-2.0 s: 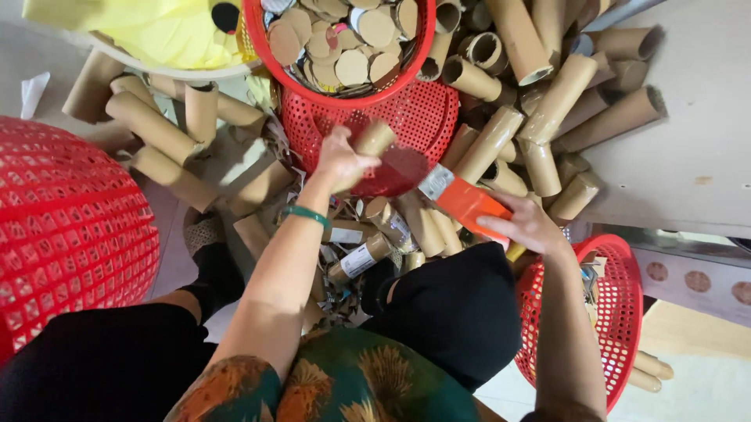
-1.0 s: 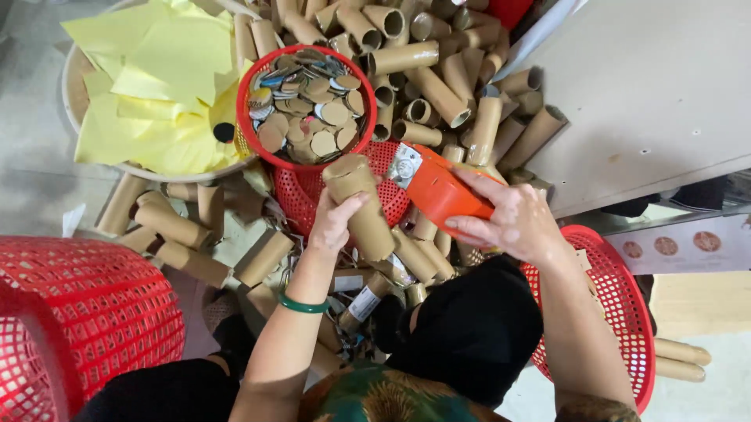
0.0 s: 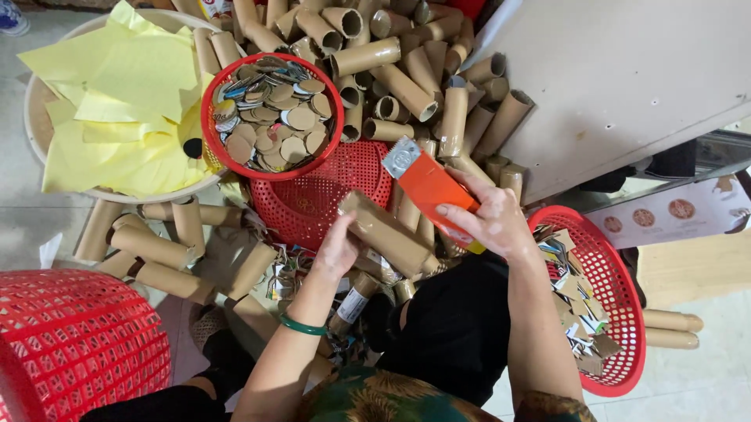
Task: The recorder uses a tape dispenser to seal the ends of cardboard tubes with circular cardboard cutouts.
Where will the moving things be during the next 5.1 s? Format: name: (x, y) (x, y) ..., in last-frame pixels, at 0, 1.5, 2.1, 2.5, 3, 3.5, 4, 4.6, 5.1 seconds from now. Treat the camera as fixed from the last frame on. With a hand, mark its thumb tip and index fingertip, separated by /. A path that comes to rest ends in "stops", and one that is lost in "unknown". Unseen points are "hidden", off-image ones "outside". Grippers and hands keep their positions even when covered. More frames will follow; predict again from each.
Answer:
orange tape dispenser: (434, 190) (387, 215) (369, 219) (375, 219) (376, 214) (372, 218) (374, 219) (374, 217) (394, 205)
brown cardboard tube: (251, 271) (217, 283) (223, 270) (256, 220) (280, 201) (290, 207) (287, 212) (273, 210) (273, 210)
left hand: (348, 211)/(361, 206) (251, 265)/(233, 256) (237, 272)/(224, 260) (283, 234)/(249, 208) (305, 210)/(276, 180) (307, 216)/(292, 192) (322, 222)/(282, 189) (288, 149)/(279, 135) (274, 202)/(273, 200)
right hand: (439, 211)/(450, 172) (399, 230)/(401, 195) (379, 237)/(380, 197) (385, 235)/(384, 195) (385, 234)/(390, 189) (381, 240)/(389, 194) (383, 240)/(390, 195) (386, 242)/(392, 193) (400, 230)/(409, 182)

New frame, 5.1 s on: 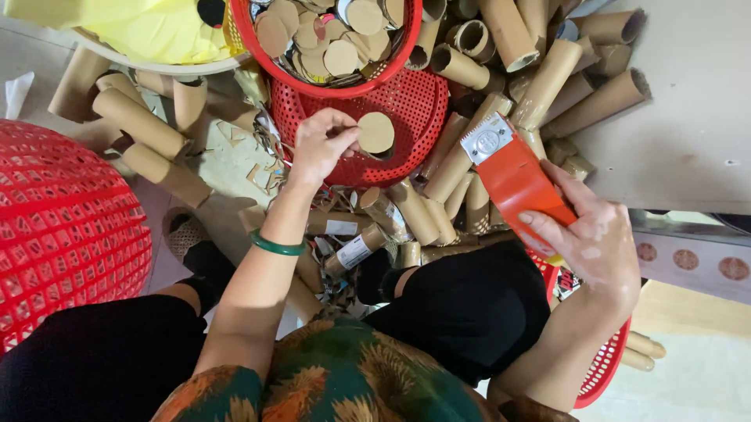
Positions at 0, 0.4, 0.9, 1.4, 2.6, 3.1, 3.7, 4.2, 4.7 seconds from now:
orange tape dispenser: (519, 185) (500, 193) (462, 199) (451, 199) (434, 176) (465, 168) (444, 192) (474, 144) (445, 164)
left hand: (357, 130)/(355, 128) (363, 136)/(361, 134) (375, 149)/(394, 147) (371, 145)/(373, 145) (401, 146)/(372, 121) (389, 156)/(381, 103) (374, 158)/(379, 153) (352, 124)/(353, 119) (408, 151)/(363, 118)
right hand: (518, 217)/(547, 164) (507, 225)/(529, 172) (496, 227)/(479, 172) (473, 227)/(461, 181) (433, 196)/(437, 160) (473, 190)/(483, 152) (470, 212)/(452, 169) (475, 174)/(475, 123) (455, 182)/(453, 145)

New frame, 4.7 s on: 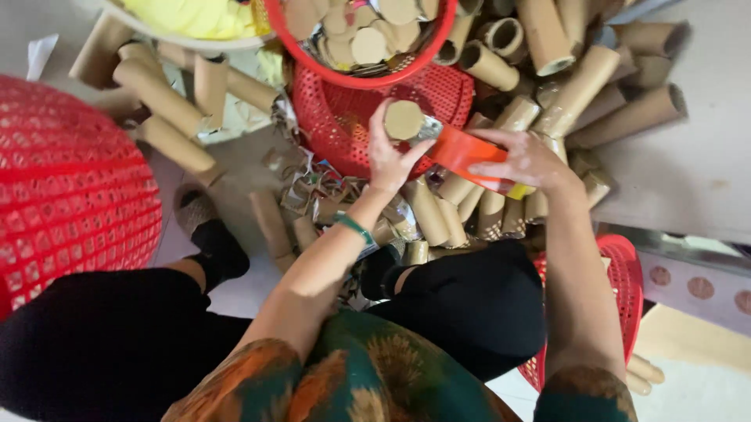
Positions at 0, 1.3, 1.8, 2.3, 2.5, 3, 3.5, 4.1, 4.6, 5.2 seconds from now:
orange tape dispenser: (467, 155) (443, 186) (454, 176) (442, 161) (440, 155) (480, 187) (484, 159) (503, 194) (493, 185) (496, 178)
brown cardboard tube: (401, 129) (395, 133) (389, 144) (383, 139) (384, 133) (376, 139) (398, 152) (395, 133) (400, 169) (391, 174)
round cardboard cutout: (404, 120) (409, 116) (408, 118) (401, 114) (397, 111) (396, 111) (415, 104) (396, 113) (407, 110) hidden
left hand: (431, 138)/(388, 99) (395, 146)/(400, 150) (395, 108)/(387, 116) (376, 124)/(382, 108) (398, 168)/(379, 104) (389, 152)/(366, 128) (400, 148)/(403, 137) (417, 139)/(406, 85) (406, 123)/(418, 106) (427, 170)/(412, 140)
right hand: (476, 173)/(477, 135) (456, 211)/(455, 176) (464, 192)/(470, 168) (446, 169)/(457, 151) (445, 163)/(455, 143) (491, 205)/(494, 176) (460, 200)/(480, 151) (505, 228)/(529, 177) (495, 221)/(523, 171) (496, 211)/(529, 169)

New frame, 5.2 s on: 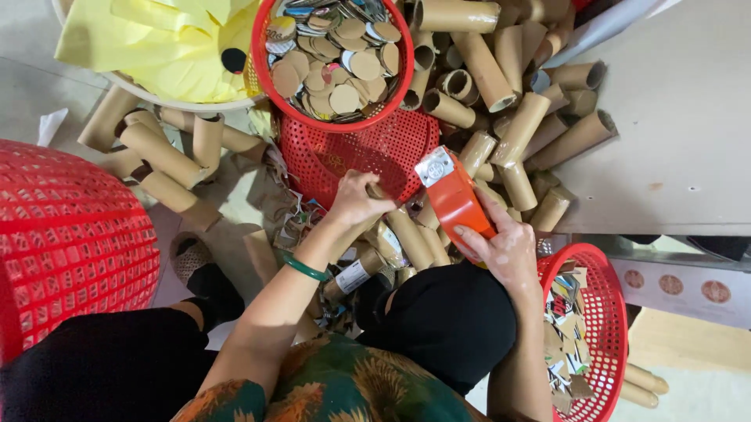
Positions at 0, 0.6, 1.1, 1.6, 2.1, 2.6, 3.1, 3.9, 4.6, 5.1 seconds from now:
orange tape dispenser: (453, 199) (459, 204) (452, 212) (417, 210) (409, 210) (421, 204) (451, 209) (448, 221) stops
brown cardboard tube: (261, 253) (261, 253) (261, 253) (241, 270) (246, 269) (292, 203) (351, 164) (364, 168) stops
left hand: (396, 201)/(381, 176) (366, 214)/(350, 190) (334, 203)/(332, 208) (263, 265)/(254, 263) (273, 271)/(244, 269) (321, 218)/(294, 199) (362, 180)/(347, 150) (354, 111)/(323, 83) (355, 148)/(353, 139) (368, 175)/(367, 171)
right hand: (457, 229)/(480, 189) (460, 227)/(480, 192) (455, 230)/(471, 199) (423, 228)/(431, 197) (413, 229)/(421, 199) (432, 225)/(440, 195) (456, 235)/(475, 199) (453, 244)/(472, 207) stops

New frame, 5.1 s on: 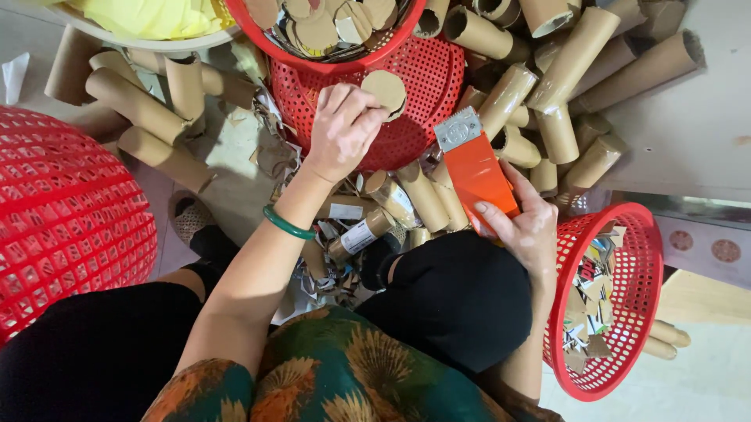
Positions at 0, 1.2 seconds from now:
left hand: (383, 119)/(383, 114) (391, 107)/(375, 78)

